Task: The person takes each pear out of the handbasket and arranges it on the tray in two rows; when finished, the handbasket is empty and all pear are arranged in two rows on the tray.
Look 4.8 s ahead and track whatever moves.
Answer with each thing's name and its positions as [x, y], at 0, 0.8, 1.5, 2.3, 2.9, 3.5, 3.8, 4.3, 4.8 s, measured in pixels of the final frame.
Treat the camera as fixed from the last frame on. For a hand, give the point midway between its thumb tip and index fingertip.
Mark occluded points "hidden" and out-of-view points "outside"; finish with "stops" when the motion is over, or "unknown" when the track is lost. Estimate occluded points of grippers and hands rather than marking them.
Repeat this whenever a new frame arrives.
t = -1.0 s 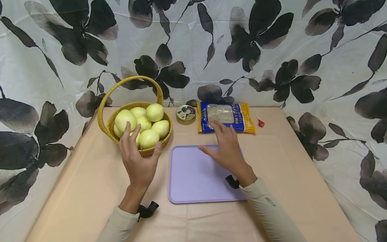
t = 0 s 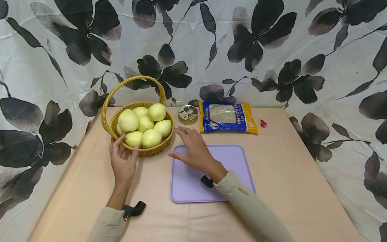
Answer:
pale yellow-green pear: [152, 138] [151, 138] [152, 135] [173, 136] [180, 150] [180, 151] [184, 151] [181, 150] [184, 150]
right hand: [169, 141] [146, 135] [146, 133] [169, 135] [175, 150] [177, 151] [181, 151] [181, 150] [184, 150]

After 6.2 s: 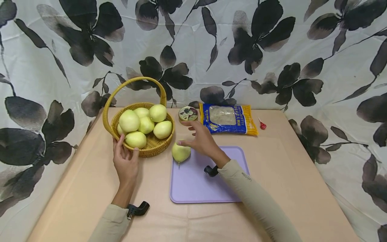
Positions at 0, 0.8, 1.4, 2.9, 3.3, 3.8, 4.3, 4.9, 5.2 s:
pale yellow-green pear: [158, 113] [157, 113] [158, 114] [196, 138] [201, 150] [200, 150] [199, 151] [204, 151] [205, 151]
right hand: [178, 133] [154, 113] [154, 114] [195, 139] [199, 151] [199, 149] [197, 150] [201, 150] [202, 150]

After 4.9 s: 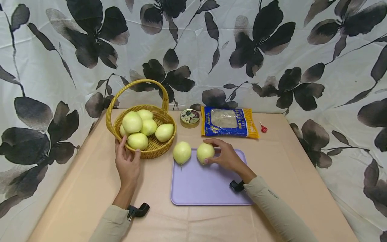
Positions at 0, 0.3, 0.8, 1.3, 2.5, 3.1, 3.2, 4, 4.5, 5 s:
right hand: [202, 152] [203, 153] [201, 152] [202, 147] [204, 145] [176, 132] [172, 130] [160, 132] [159, 134] [161, 129]

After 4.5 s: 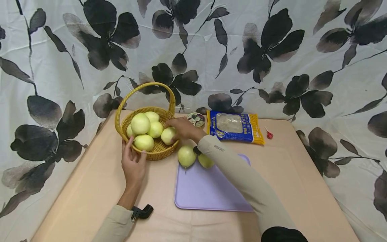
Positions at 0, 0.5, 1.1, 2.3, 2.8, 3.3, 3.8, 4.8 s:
pale yellow-green pear: [169, 136] [172, 131] [186, 131] [226, 153] [224, 158] stops
right hand: [165, 136] [167, 131] [184, 130] [225, 153] [224, 156] [227, 156] [230, 156] [208, 137]

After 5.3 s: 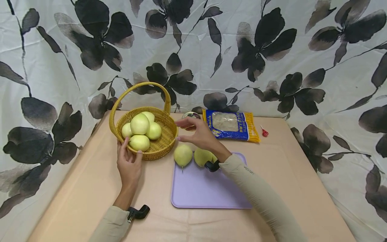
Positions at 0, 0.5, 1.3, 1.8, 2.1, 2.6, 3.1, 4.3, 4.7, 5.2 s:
pale yellow-green pear: [140, 124] [140, 124] [139, 125] [142, 123] [150, 124] [169, 126] [190, 131] [241, 153] [240, 160] [241, 159]
right hand: [175, 131] [148, 122] [131, 123] [135, 120] [144, 120] [164, 124] [188, 129] [240, 150] [237, 158] [243, 156]

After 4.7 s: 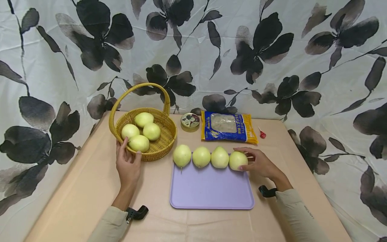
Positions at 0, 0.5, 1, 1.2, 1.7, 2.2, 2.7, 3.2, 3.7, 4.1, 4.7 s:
right hand: [236, 159] [241, 157] [232, 149] [223, 147] [199, 141] [175, 136] [149, 137] [134, 141] stops

